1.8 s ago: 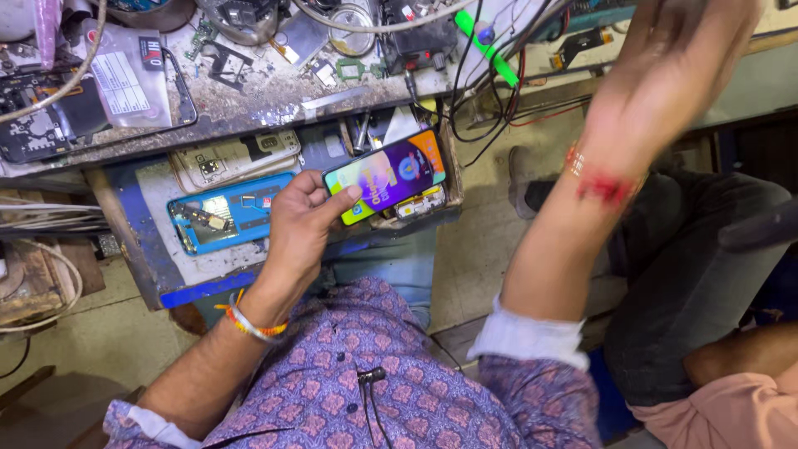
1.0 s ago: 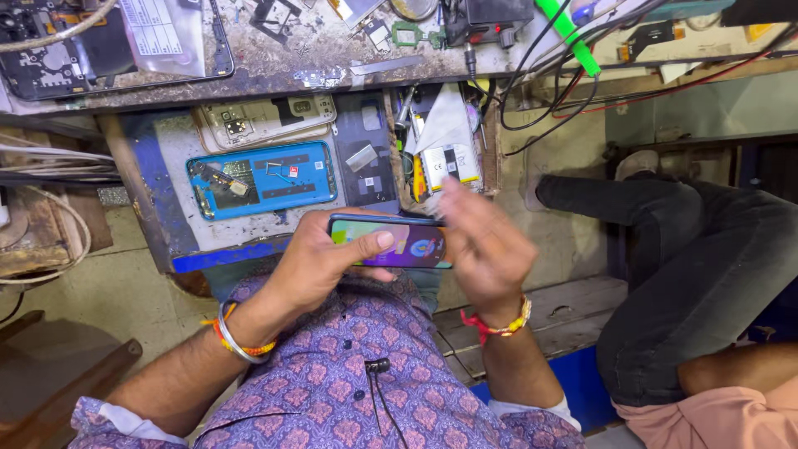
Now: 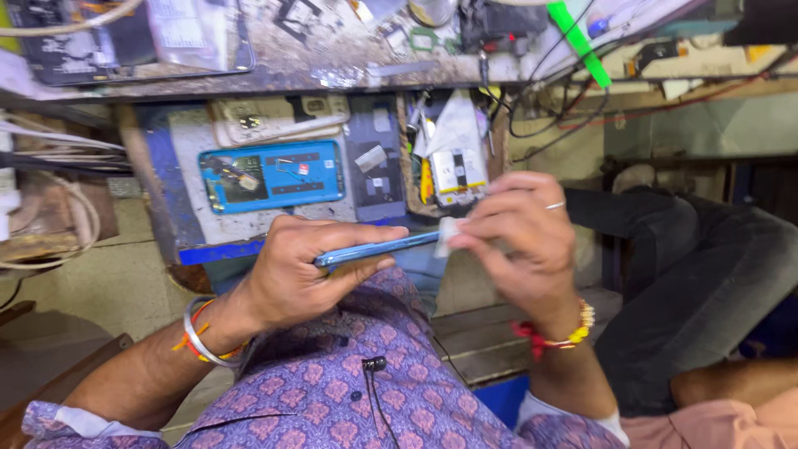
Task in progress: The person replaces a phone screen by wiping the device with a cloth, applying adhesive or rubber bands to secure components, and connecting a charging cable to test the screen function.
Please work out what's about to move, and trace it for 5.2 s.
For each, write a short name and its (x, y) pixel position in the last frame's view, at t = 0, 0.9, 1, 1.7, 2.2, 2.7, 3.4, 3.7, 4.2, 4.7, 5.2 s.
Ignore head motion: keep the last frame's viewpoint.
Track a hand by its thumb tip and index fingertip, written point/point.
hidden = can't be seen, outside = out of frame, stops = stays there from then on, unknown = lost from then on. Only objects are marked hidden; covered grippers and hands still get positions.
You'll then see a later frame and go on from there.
blue smartphone: (380, 247) (407, 271) (403, 272) (395, 264) (398, 269) (396, 260) (312, 274) (308, 274) (359, 263) (374, 277) (371, 235)
small white wiping cloth: (446, 236) (513, 257) (484, 261) (405, 281) (428, 287) (442, 257) (433, 132) hidden hidden hidden hidden
printed screen protective film: hidden hidden hidden hidden hidden hidden (314, 281) (306, 274) (356, 263) (369, 277) (371, 235)
thin rubber band: hidden hidden hidden hidden hidden hidden hidden hidden hidden (432, 238) (432, 200)
left hand: (388, 264)/(401, 233) (369, 287)/(399, 262) (374, 290)/(400, 261) (378, 276)/(403, 249) (383, 289)/(406, 261) (369, 284)/(396, 257) (295, 276)/(277, 249) (297, 257)/(301, 238) (360, 265)/(369, 226) (361, 272)/(383, 247) (374, 232)/(376, 202)
right hand: (429, 249)/(448, 237) (533, 251)/(540, 228) (503, 272)/(517, 247) (420, 288)/(438, 271) (428, 289)/(441, 266) (443, 263)/(452, 246) (452, 140)/(450, 123) (414, 171)/(410, 156) (451, 193)/(450, 191) (479, 223)/(477, 229) (464, 209)/(433, 190)

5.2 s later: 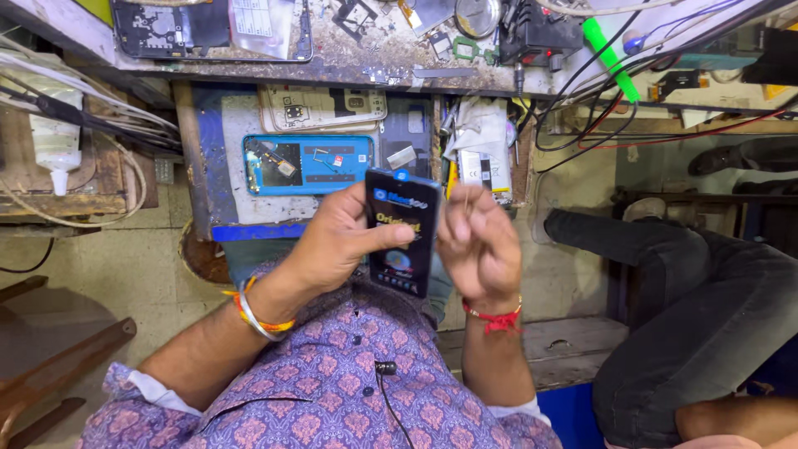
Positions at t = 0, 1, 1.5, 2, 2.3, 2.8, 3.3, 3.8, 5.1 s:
blue smartphone: (401, 233) (396, 230) (361, 215) (359, 226) (400, 195) (402, 200) (367, 204) (355, 214) (375, 240)
printed screen protective film: (401, 233) (407, 293) (785, 141) hidden hidden hidden hidden hidden hidden
phone chassis with white battery: (481, 168) (481, 168) (481, 168) (481, 168) (481, 168) (481, 168) (481, 168) (481, 168) (497, 183)
thin rubber band: (464, 206) hidden hidden hidden (514, 228) (536, 194) hidden hidden hidden
left hand: (406, 230)/(410, 203) (400, 215)/(408, 190) (361, 215)/(362, 174) (365, 229)/(362, 195) (404, 207)/(401, 179) (408, 217)/(404, 196) (377, 214)/(364, 203) (366, 221)/(357, 206) (383, 242)/(386, 215)
right hand: (493, 217)/(466, 196) (443, 340)/(446, 338) (776, 145)/(772, 132) unknown

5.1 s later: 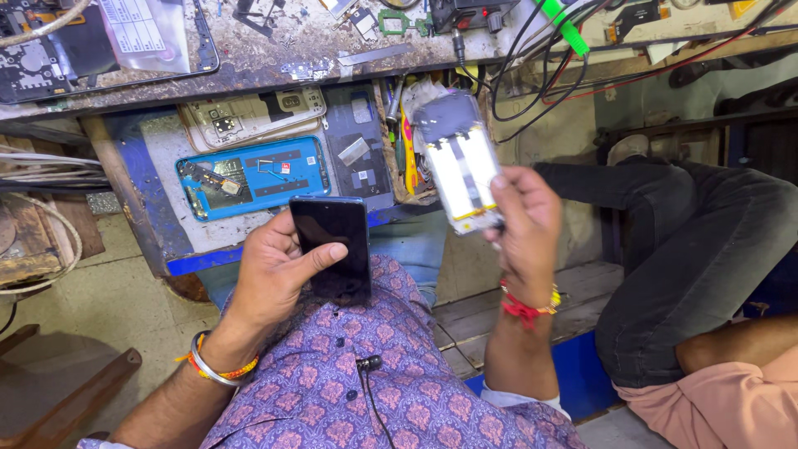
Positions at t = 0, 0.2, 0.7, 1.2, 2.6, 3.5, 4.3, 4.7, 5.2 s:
blue smartphone: (333, 248) (339, 255) (329, 252) (307, 259) (320, 251) (333, 257) (363, 245) (367, 230) (382, 229)
phone chassis with white battery: (459, 162) (430, 136) (419, 135) stops
thin rubber band: hidden hidden hidden hidden hidden (459, 224) (485, 153) (463, 227) (409, 237)
left hand: (342, 249)/(340, 220) (346, 258)/(345, 227) (336, 254)/(335, 224) (315, 259)/(313, 229) (326, 253)/(324, 223) (339, 260)/(338, 230) (369, 253)/(370, 223) (374, 240)/(371, 212) (381, 240)/(374, 215)
right hand: (505, 175)/(496, 175) (463, 149)/(449, 145) (417, 217)/(412, 208) (394, 142)/(391, 131) (390, 134)/(391, 119) (478, 217)/(476, 207) (499, 158)/(507, 142) (489, 207)/(510, 161) (373, 271)/(419, 185)

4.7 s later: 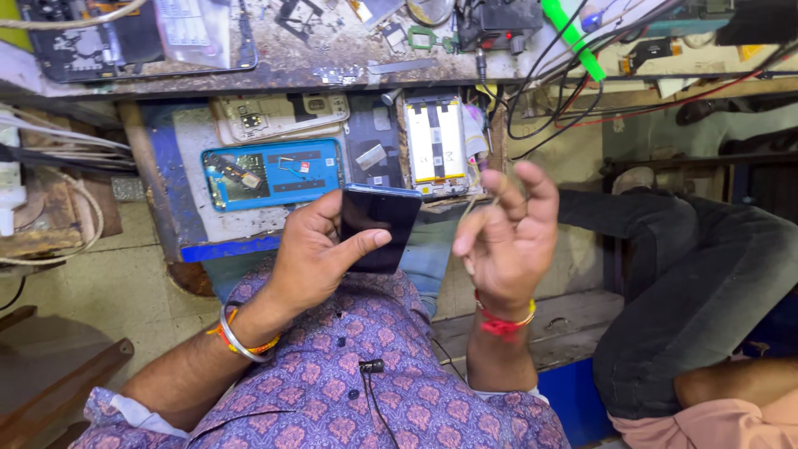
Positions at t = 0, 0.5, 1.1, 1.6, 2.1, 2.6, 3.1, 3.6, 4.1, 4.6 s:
blue smartphone: (378, 228) (394, 227) (300, 110) (351, 204) (378, 236) (381, 230) (374, 249) (365, 245) (305, 213) (349, 230)
thin rubber band: (471, 231) (419, 236) (361, 162) (408, 219) (432, 240) (415, 228) (383, 269) (385, 258) (282, 208) (329, 225)
left hand: (384, 238)/(383, 211) (392, 238)/(387, 213) (276, 108)/(274, 80) (357, 220)/(348, 196) (376, 244)/(379, 223) (375, 242)/(379, 219) (371, 267)/(380, 226) (351, 273)/(341, 227) (298, 197)/(299, 166) (357, 227)/(360, 192)
right hand: (497, 213)/(519, 172) (383, 267)/(432, 187) (519, 280)/(509, 280) (395, 233)/(401, 178) (391, 277)/(414, 205) (406, 244)/(410, 210) (425, 251)/(429, 223) (404, 250)/(401, 224) (488, 160)/(489, 145) (488, 163)/(497, 156)

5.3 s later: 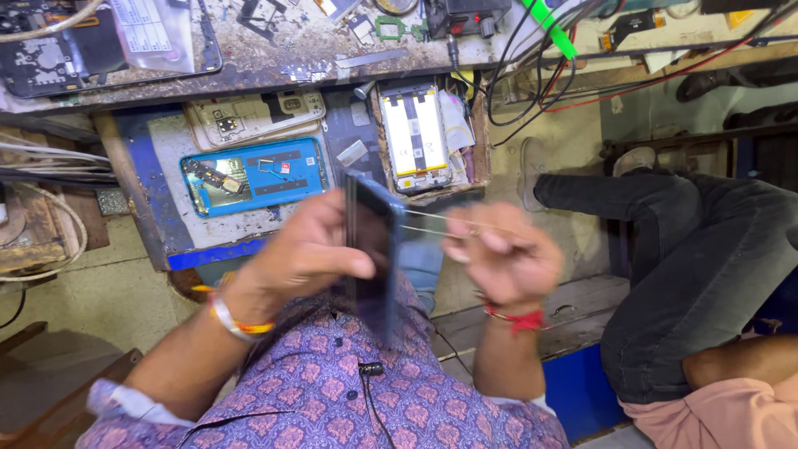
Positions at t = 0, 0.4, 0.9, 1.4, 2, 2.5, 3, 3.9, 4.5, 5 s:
blue smartphone: (373, 256) (380, 238) (376, 216) (291, 116) (348, 234) (368, 251) (338, 235) (374, 246) (387, 237) (390, 240)
thin rubber band: (352, 243) (356, 229) (344, 219) (270, 146) hidden hidden (315, 230) (382, 261) (399, 254) (403, 254)
thin rubber band: (434, 224) (420, 226) (400, 227) (348, 143) (390, 213) (405, 250) (354, 242) (384, 221) (391, 219) (401, 218)
thin rubber band: hidden hidden hidden hidden hidden hidden hidden hidden (472, 141) (413, 200)
white paper scrap: (458, 125) (458, 125) (458, 125) (458, 125) (458, 125) (458, 125) (458, 125) (471, 135) (459, 133) (459, 133)
left hand: (361, 266)/(376, 220) (375, 250)/(379, 206) (377, 231)/(370, 204) (285, 129)/(267, 91) (347, 229)/(348, 217) (362, 243)/(365, 230) (346, 246)/(340, 202) (382, 282)/(389, 191) (404, 279)/(394, 191) (396, 277)/(393, 164)
right hand: (528, 232)/(522, 242) (467, 222)/(441, 205) (382, 262)/(402, 200) (493, 242)/(501, 209) (362, 248)/(375, 193) (371, 276)/(390, 226) (480, 176)/(488, 149) (489, 138)/(497, 128) (481, 148)/(487, 132) (431, 216)/(435, 200)

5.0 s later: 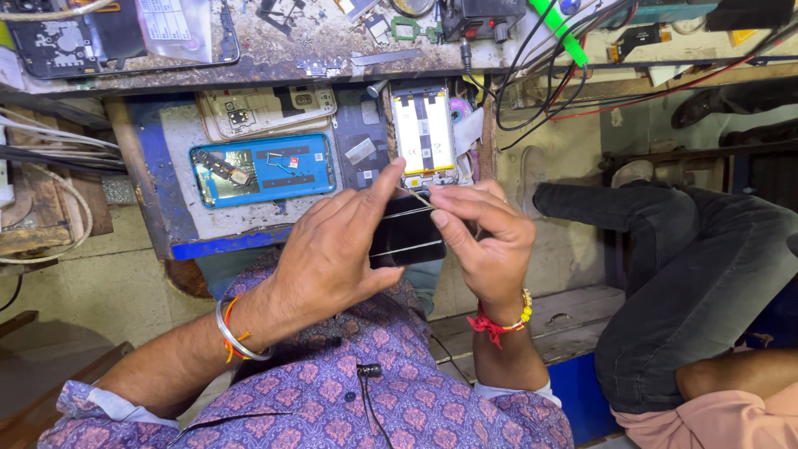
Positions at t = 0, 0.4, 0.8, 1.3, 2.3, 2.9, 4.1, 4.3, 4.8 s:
blue smartphone: (393, 234) (364, 211) (341, 252) (340, 232) (357, 225) (362, 215) (354, 300) (338, 278) (332, 239)
thin rubber band: (405, 249) (378, 224) (369, 221) (359, 217) (378, 234) (382, 221) hidden hidden hidden
thin rubber band: (405, 213) (361, 192) (354, 197) (346, 202) (360, 201) (358, 195) hidden hidden hidden
thin rubber band: (418, 196) (411, 240) (430, 238) (382, 241) (381, 214) (378, 204) hidden hidden hidden
left hand: (397, 272)/(399, 158) (388, 248)/(372, 160) (327, 292)/(377, 199) (367, 256)/(352, 185) (382, 261)/(361, 172) (393, 245)/(356, 171) (359, 339)/(373, 278) (348, 306)/(366, 255) (323, 283)/(340, 228)
right hand: (435, 212)/(439, 196) (453, 306)/(462, 293) (638, 247)/(574, 198) (400, 318)/(418, 302) (390, 261)/(404, 251) (401, 233)/(419, 229) (461, 170)/(468, 165) stops

